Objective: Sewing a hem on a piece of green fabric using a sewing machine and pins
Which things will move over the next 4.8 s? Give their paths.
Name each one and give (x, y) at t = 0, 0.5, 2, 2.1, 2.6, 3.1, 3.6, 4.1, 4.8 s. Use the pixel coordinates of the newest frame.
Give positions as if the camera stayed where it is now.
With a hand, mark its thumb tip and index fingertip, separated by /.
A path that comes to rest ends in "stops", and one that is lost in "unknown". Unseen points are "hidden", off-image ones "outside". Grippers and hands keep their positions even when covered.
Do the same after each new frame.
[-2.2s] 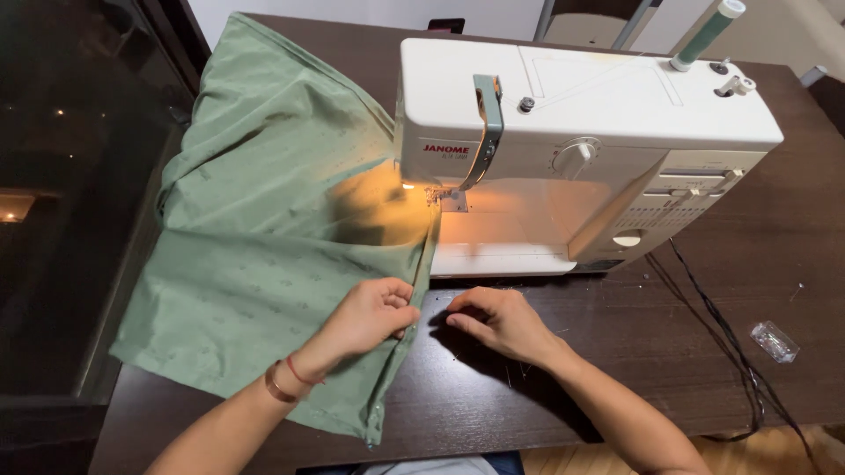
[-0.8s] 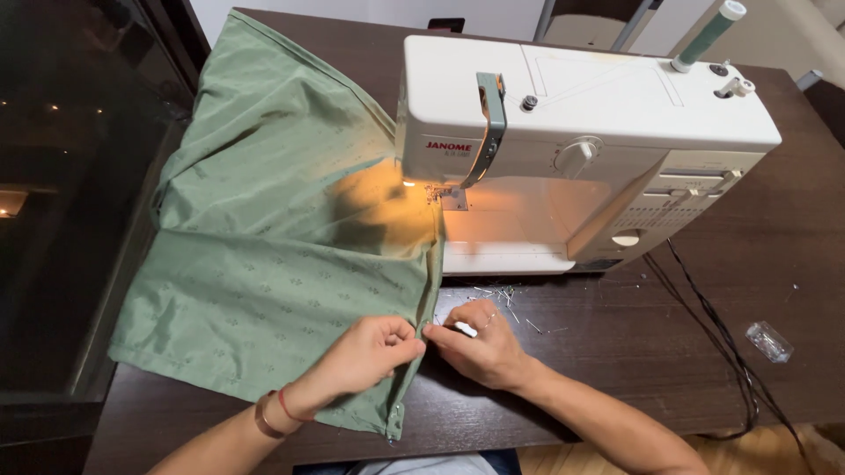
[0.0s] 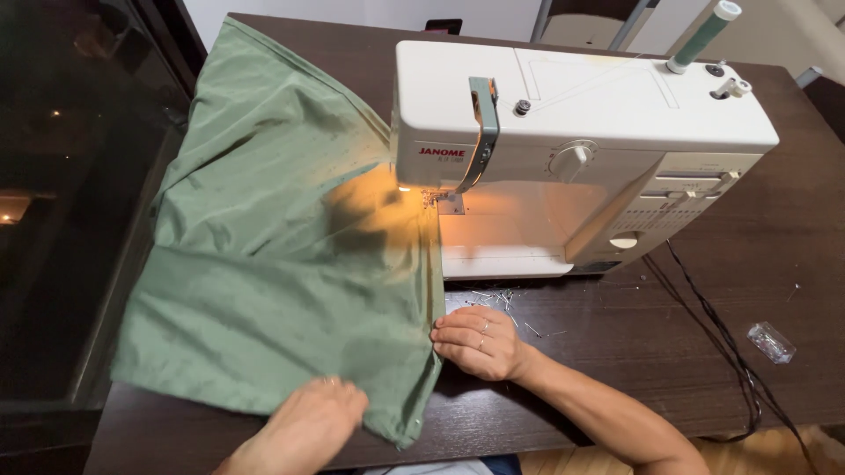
green fabric: (277, 240) (270, 268) (271, 266) (271, 266) (272, 258) (268, 255) (272, 250) (272, 242) (272, 236)
left hand: (343, 418)/(351, 419) (424, 258)/(412, 247) (427, 257)/(412, 210) (426, 255)/(411, 208) (427, 245)/(412, 201) (425, 265)/(412, 219) (426, 255)/(412, 207) (426, 242)/(412, 198) (436, 259)/(407, 194)
right hand: (447, 349)/(436, 347) (446, 352)/(443, 352) (435, 345)/(438, 349) (434, 344)/(437, 347) (435, 332)/(438, 335) (434, 324)/(435, 324) (435, 311)/(436, 313) (436, 304)/(435, 303) (437, 289)/(438, 289)

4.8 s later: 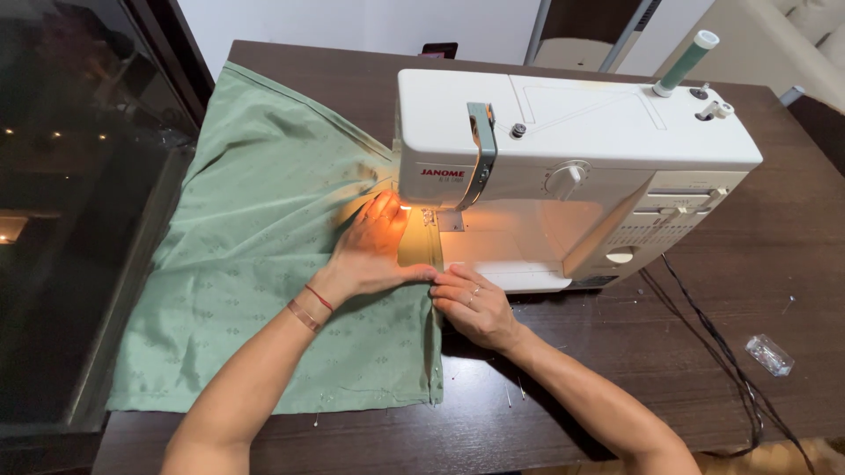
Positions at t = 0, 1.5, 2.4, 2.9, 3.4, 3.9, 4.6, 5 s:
sewing pin: hidden hidden (438, 238) (461, 238) (472, 306) hidden hidden hidden
left hand: (435, 274)/(406, 211) (436, 298)/(435, 232) (430, 297)/(429, 231) (430, 297)/(430, 232) (427, 265)/(429, 234) (427, 266)/(429, 234) (421, 274)/(410, 234) (420, 267)/(410, 226)
right hand: (436, 303)/(437, 304) (438, 287)/(431, 279) (444, 255)/(440, 250) (459, 247)/(463, 240) (476, 315)/(475, 315) (433, 352)/(431, 354) (445, 361)/(435, 356) (444, 350)/(436, 345)

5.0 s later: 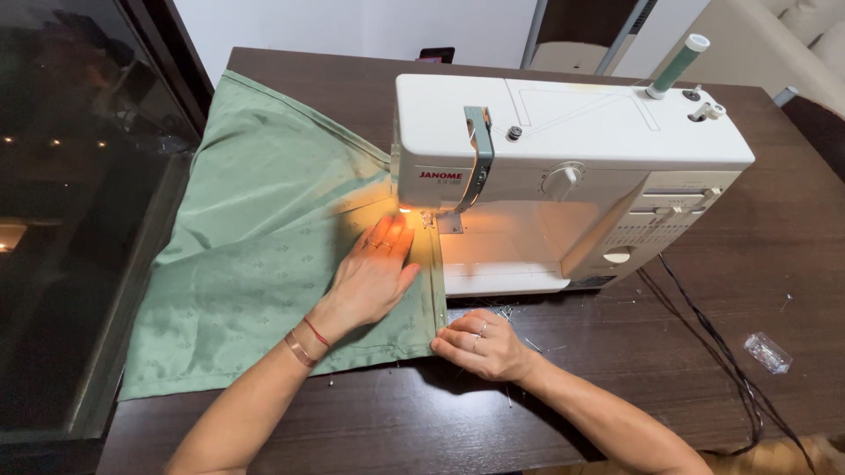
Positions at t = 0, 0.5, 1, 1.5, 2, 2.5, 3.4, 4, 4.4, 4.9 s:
green fabric: (275, 240) (273, 237) (273, 229) (271, 224) (271, 217) stops
sewing pin: hidden hidden hidden hidden (436, 264) (436, 264) (434, 268) (463, 265) hidden hidden
sewing pin: hidden hidden hidden hidden hidden hidden hidden (434, 286) (437, 287) (432, 327)
left hand: (420, 268)/(409, 228) (419, 256)/(411, 218) (415, 242)/(408, 209) (412, 237)/(400, 211) (407, 215)/(401, 203) (406, 209)/(396, 187) (432, 290)/(431, 275) (428, 290)/(434, 276) stops
right hand: (445, 349)/(437, 345) (444, 337)/(437, 333) (444, 328)/(436, 323) (445, 312)/(433, 308) (444, 298)/(433, 294) (443, 286)/(432, 281) (446, 289)/(443, 283) (465, 279)/(466, 261) (446, 294)/(447, 291) (435, 327)/(436, 325)

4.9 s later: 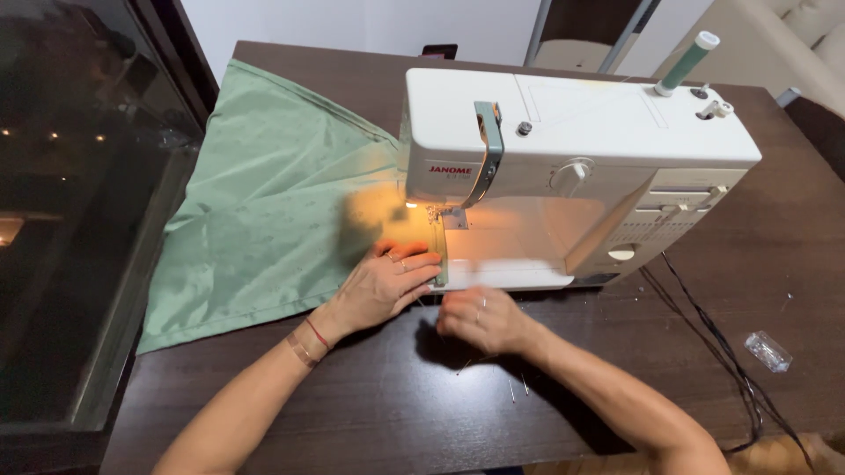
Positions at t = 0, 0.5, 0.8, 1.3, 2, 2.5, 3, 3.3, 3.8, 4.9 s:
sewing pin: (437, 323) (497, 350) hidden hidden hidden hidden hidden hidden hidden hidden
left hand: (430, 289)/(439, 271) (418, 301)/(435, 274) (423, 288)/(436, 272) (431, 294)/(434, 279) (429, 293)/(427, 270) (431, 301)/(427, 261) (429, 264)/(424, 256) (420, 248)/(423, 247) (414, 243)/(417, 244) (415, 230)/(417, 229)
right hand: (441, 323)/(441, 321) (505, 356)/(509, 354) (476, 290)/(474, 282) (443, 296)/(442, 282) (440, 297)/(440, 271) (439, 296)/(440, 261) (432, 294)/(437, 250) (432, 296)/(440, 246) (430, 302)/(439, 237) (473, 293)/(483, 258)

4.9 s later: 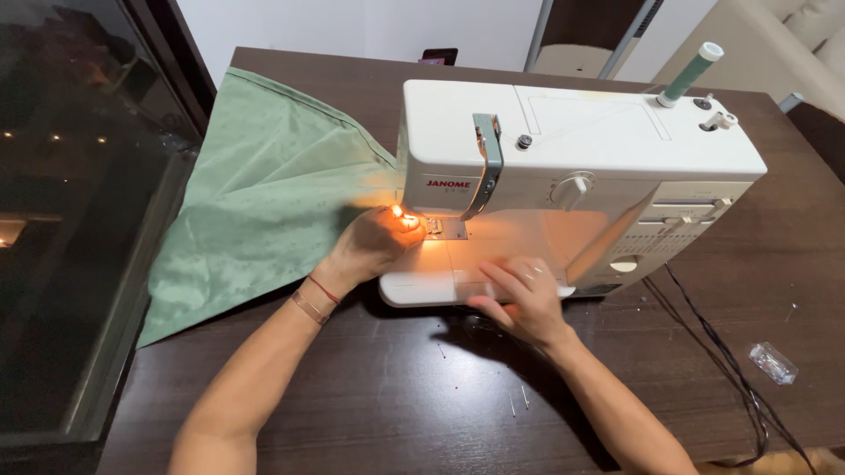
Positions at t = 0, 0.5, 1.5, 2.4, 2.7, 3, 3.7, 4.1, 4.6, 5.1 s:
right hand: (471, 301)/(482, 265) (537, 285)/(536, 277) (437, 237)/(442, 235) (442, 252)/(445, 234) (450, 258)/(453, 236) (648, 265)/(650, 253) (605, 270)/(615, 263) (600, 274)/(603, 271) stops

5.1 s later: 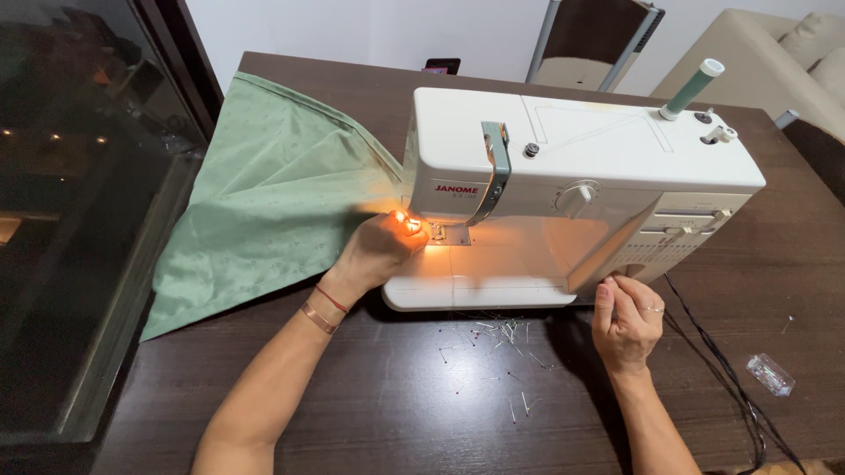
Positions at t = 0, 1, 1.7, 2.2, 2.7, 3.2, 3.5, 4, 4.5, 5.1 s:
green fabric: (264, 199) (275, 199) (275, 234) (279, 263) stops
sewing pin: hidden hidden hidden hidden (447, 260) (489, 303) hidden hidden hidden hidden
left hand: (417, 239)/(417, 239) (361, 266)/(375, 252) (408, 285)/(405, 285) (433, 316)/(436, 317) (423, 322)/(432, 328) (416, 317)/(439, 294) (418, 321)/(438, 298) (423, 308)/(436, 278) (441, 290)/(437, 249) (443, 292)/(439, 251)
right hand: (603, 284)/(606, 280) (494, 207)/(485, 189) (496, 195)/(497, 185) (450, 273)/(454, 265) (452, 273)/(459, 271) (493, 319)/(502, 313) (424, 336)/(434, 348) (458, 320)/(468, 321) (472, 208)/(470, 210) (469, 200)/(458, 199)

